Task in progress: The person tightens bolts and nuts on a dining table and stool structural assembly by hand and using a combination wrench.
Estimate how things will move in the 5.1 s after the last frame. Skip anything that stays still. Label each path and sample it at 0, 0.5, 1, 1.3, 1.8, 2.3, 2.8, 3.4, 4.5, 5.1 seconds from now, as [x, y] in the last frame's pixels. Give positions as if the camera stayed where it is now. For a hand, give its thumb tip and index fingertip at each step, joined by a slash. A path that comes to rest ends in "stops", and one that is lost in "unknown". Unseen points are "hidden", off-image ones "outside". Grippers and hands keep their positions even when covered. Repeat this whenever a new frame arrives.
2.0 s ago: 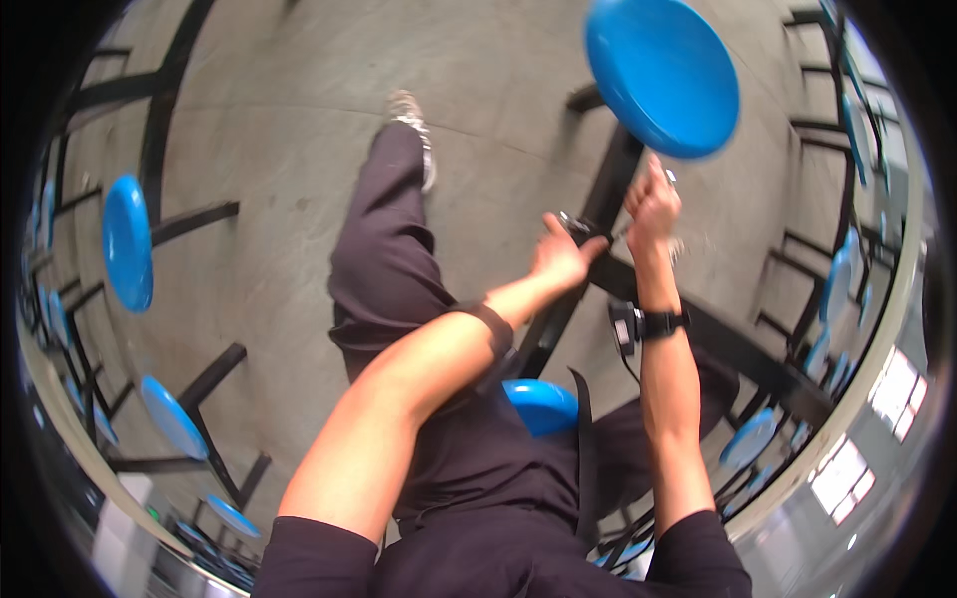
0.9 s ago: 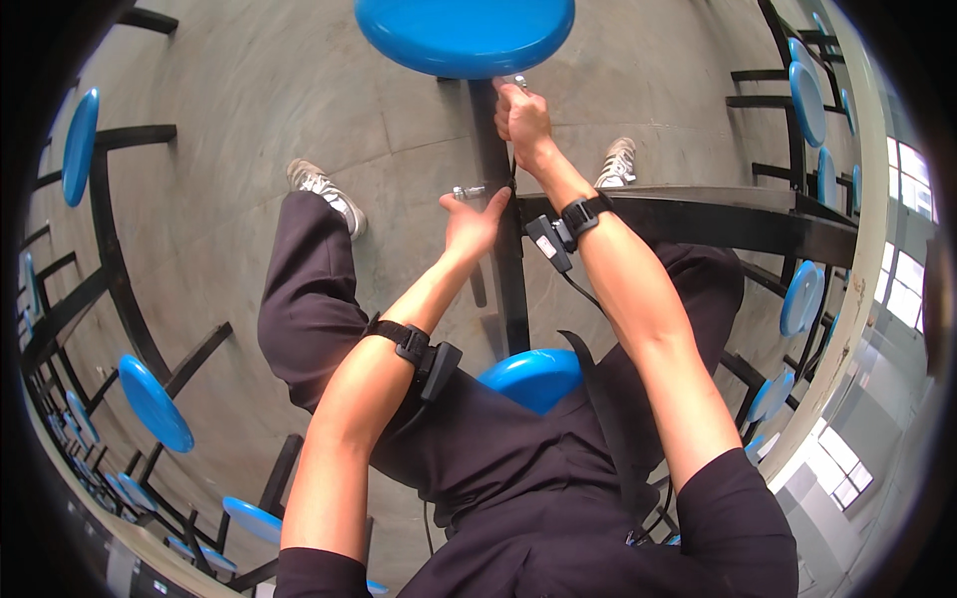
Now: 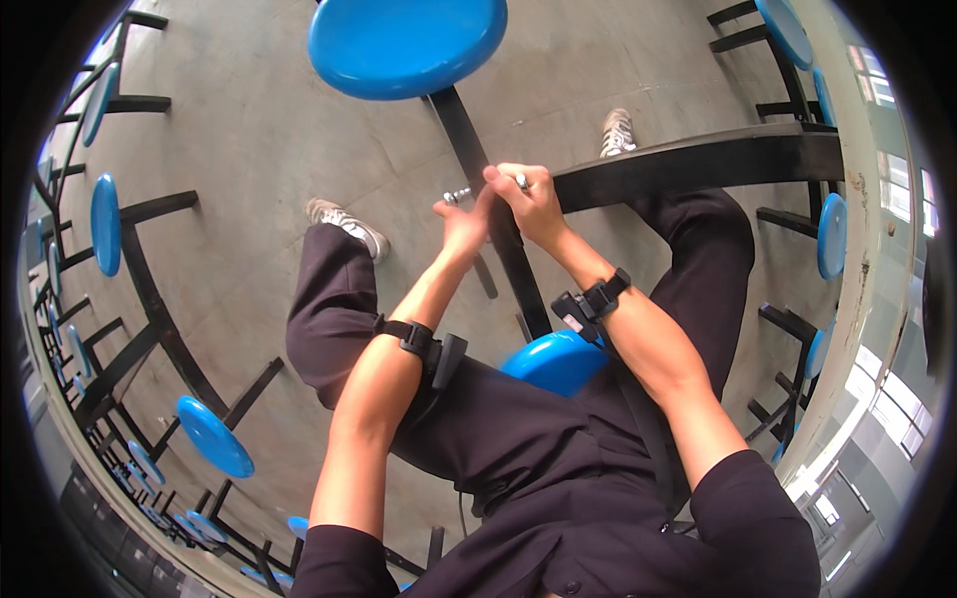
silver combination wrench: [513, 188] [525, 118] [468, 123] [470, 121] [484, 141] [488, 122] [477, 113] [504, 142] [510, 191] [512, 133]
right hand: [483, 167]/[505, 196] [534, 49]/[542, 94] [431, 89]/[439, 115] [440, 86]/[453, 106] [467, 119]/[465, 132] [475, 79]/[475, 106] [463, 76]/[456, 100] [490, 102]/[492, 138] [497, 164]/[497, 192] [502, 87]/[497, 120]

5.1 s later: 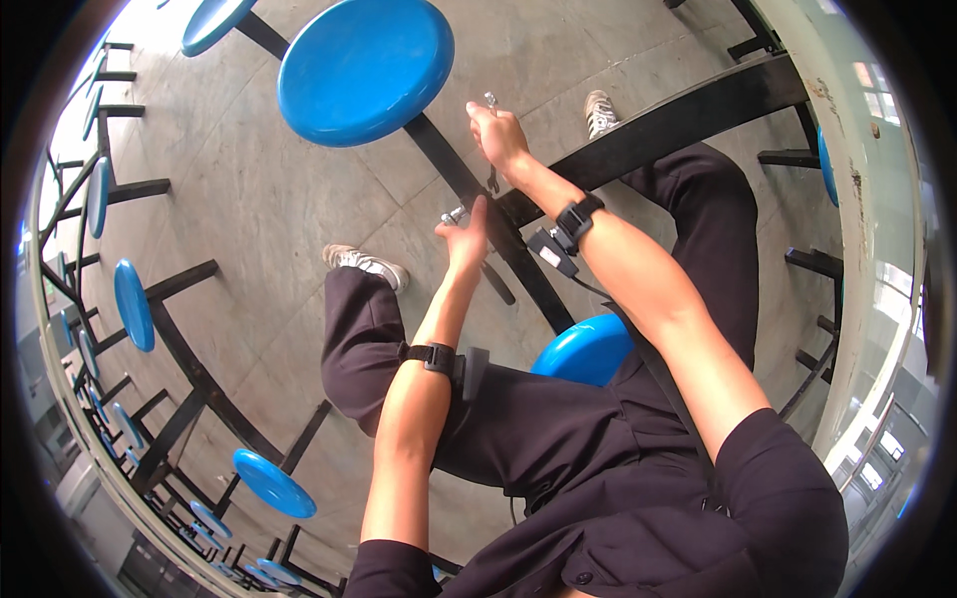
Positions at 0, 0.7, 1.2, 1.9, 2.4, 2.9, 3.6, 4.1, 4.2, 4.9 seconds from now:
silver combination wrench: [492, 147] [463, 138] [465, 146] [464, 147] [462, 143] [462, 142] [459, 148] [493, 191] [491, 193] [475, 136]
right hand: [470, 106]/[474, 138] [455, 85]/[458, 119] [451, 95]/[452, 128] [448, 100]/[450, 126] [444, 104]/[447, 129] [447, 107]/[447, 132] [443, 114]/[458, 145] [465, 177]/[498, 201] [464, 178]/[493, 204] [468, 89]/[470, 125]

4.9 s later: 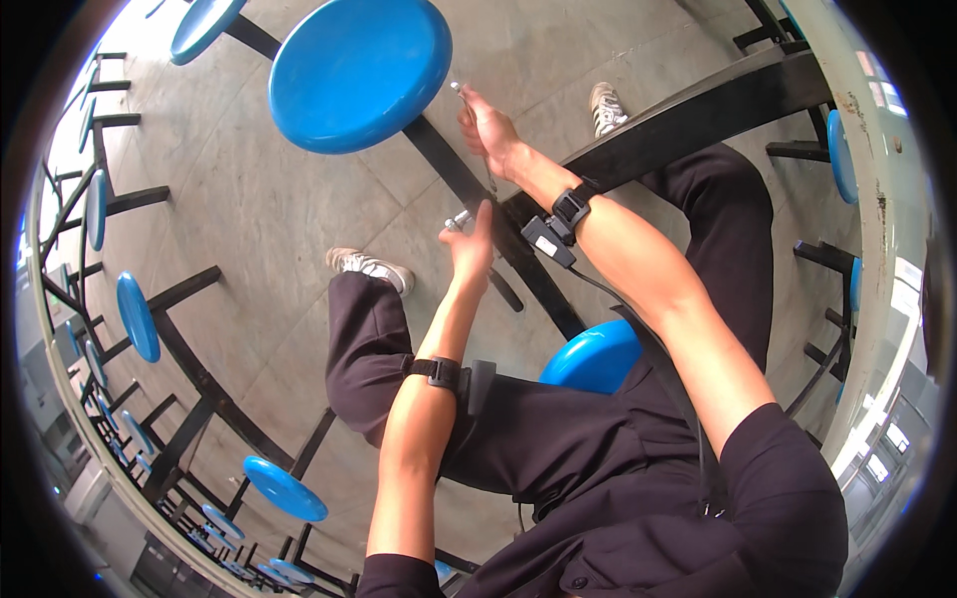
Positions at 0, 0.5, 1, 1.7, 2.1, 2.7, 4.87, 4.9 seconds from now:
silver combination wrench: [477, 136] [462, 144] [458, 163] [499, 150] [474, 141] stops
right hand: [469, 87]/[472, 124] [449, 100]/[452, 136] [435, 140]/[457, 168] [487, 80]/[489, 123] [466, 92]/[468, 127] [456, 101]/[451, 131] [456, 110]/[455, 136] [457, 110]/[457, 136]

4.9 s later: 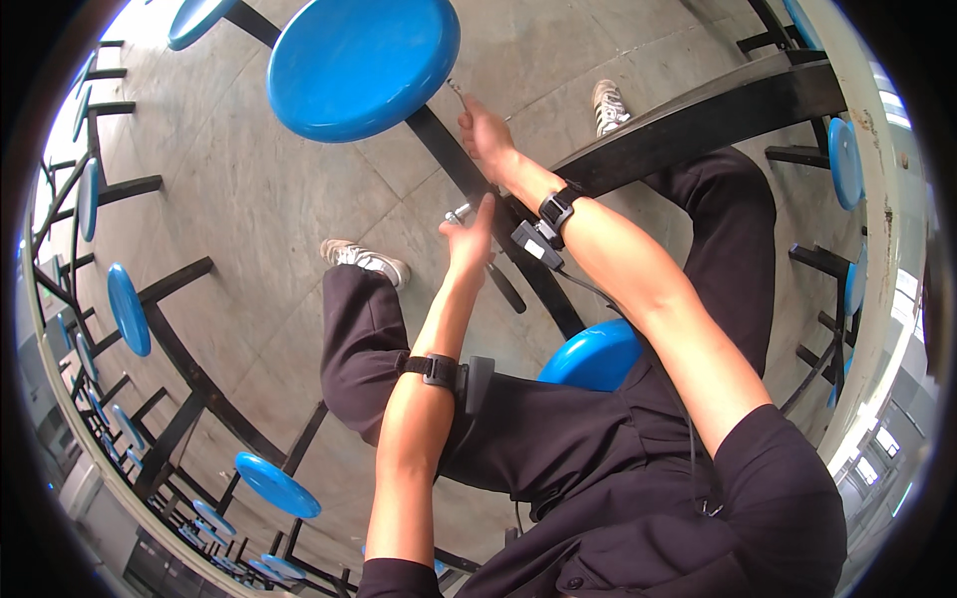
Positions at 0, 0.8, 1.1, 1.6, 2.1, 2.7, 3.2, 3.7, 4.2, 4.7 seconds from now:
silver combination wrench: [477, 132] [522, 175] [508, 113] [475, 133] [479, 133] [513, 217] [511, 129] [480, 134] [492, 162] [512, 181]
left hand: [492, 198]/[463, 221] [493, 195]/[467, 222] [494, 196]/[463, 221] [491, 198]/[466, 222] [492, 197]/[468, 221] [488, 198]/[482, 223] [494, 197]/[468, 221] [489, 198]/[476, 222] [494, 198]/[467, 225] [489, 197]/[483, 222]
right hand: [465, 100]/[464, 127] [518, 155]/[522, 198] [515, 82]/[509, 118] [465, 104]/[465, 130] [472, 108]/[477, 136] [503, 178]/[512, 212] [523, 94]/[512, 139] [472, 105]/[481, 137] [488, 127]/[489, 162] [521, 158]/[520, 201]

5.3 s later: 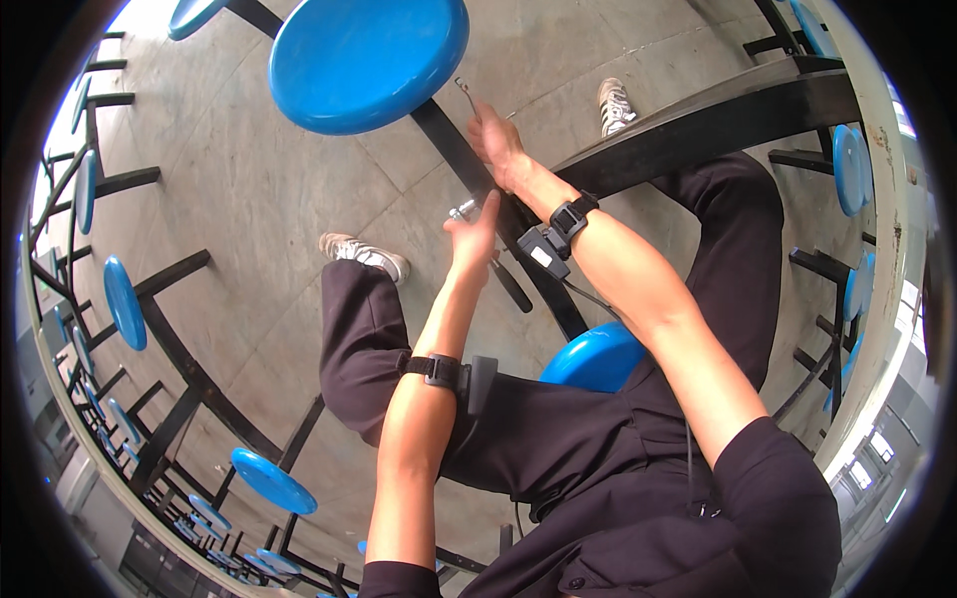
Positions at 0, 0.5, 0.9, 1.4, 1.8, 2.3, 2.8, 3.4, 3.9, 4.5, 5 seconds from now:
ratchet socket wrench with black handle: [492, 263] [488, 262] [492, 263] [496, 262] [505, 256] [526, 182] hidden hidden [492, 257] [487, 260] [479, 264]
silver combination wrench: [481, 127] [512, 204] [539, 147] [485, 128] [507, 127] [583, 158] hidden hidden [547, 160] [530, 204] [527, 202]
left hand: [493, 194]/[481, 218] [498, 196]/[467, 219] [498, 191]/[470, 217] [505, 194]/[476, 221] [506, 187]/[474, 217] [533, 160]/[485, 188] [508, 139]/[465, 173] [543, 140]/[491, 164] [508, 187]/[466, 219] [495, 196]/[470, 222] [457, 205]/[473, 225]
right hand: [477, 99]/[484, 132] [502, 158]/[506, 196] [562, 122]/[552, 175] [480, 104]/[483, 135] [495, 102]/[492, 132] [545, 133]/[557, 159] [487, 117]/[492, 145] [544, 64]/[532, 76] [544, 168]/[528, 163] [509, 198]/[516, 200] [506, 190]/[516, 201]

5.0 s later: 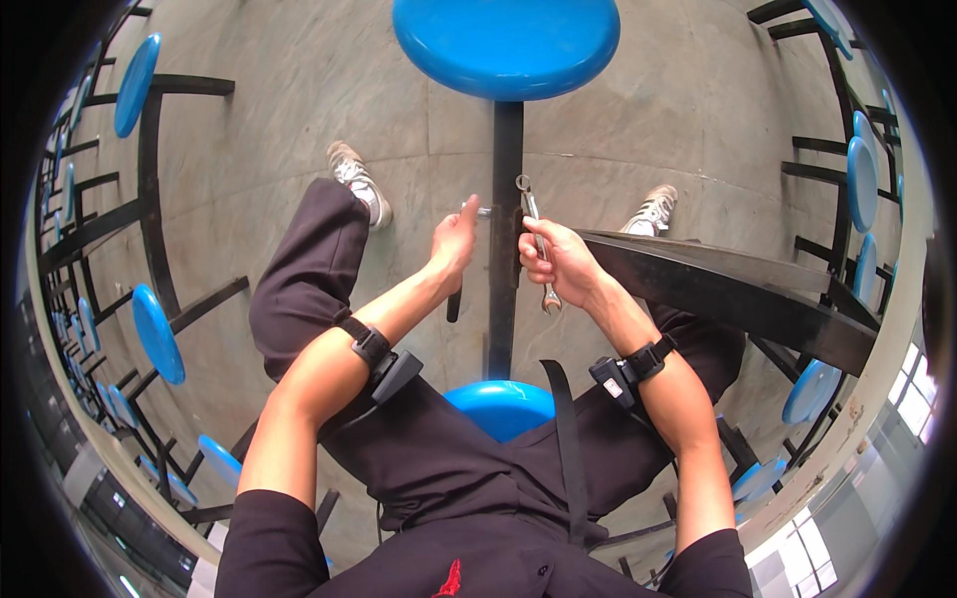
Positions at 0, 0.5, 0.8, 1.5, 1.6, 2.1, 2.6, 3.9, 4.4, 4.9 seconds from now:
silver combination wrench: [538, 244] [541, 243] [543, 244] [591, 189] [591, 191] [557, 185] [547, 194] [540, 244] [535, 250] [559, 214]
left hand: [476, 201]/[476, 226] [481, 203]/[473, 221] [492, 209]/[485, 218] [487, 214]/[488, 214] stops
right hand: [529, 222]/[529, 236] [534, 223]/[536, 242] [535, 220]/[533, 238] [606, 169]/[580, 174] [592, 173]/[576, 185] [571, 158]/[552, 183] [549, 173]/[546, 200] [513, 245]/[539, 256] [505, 257]/[533, 265] [563, 183]/[558, 223]

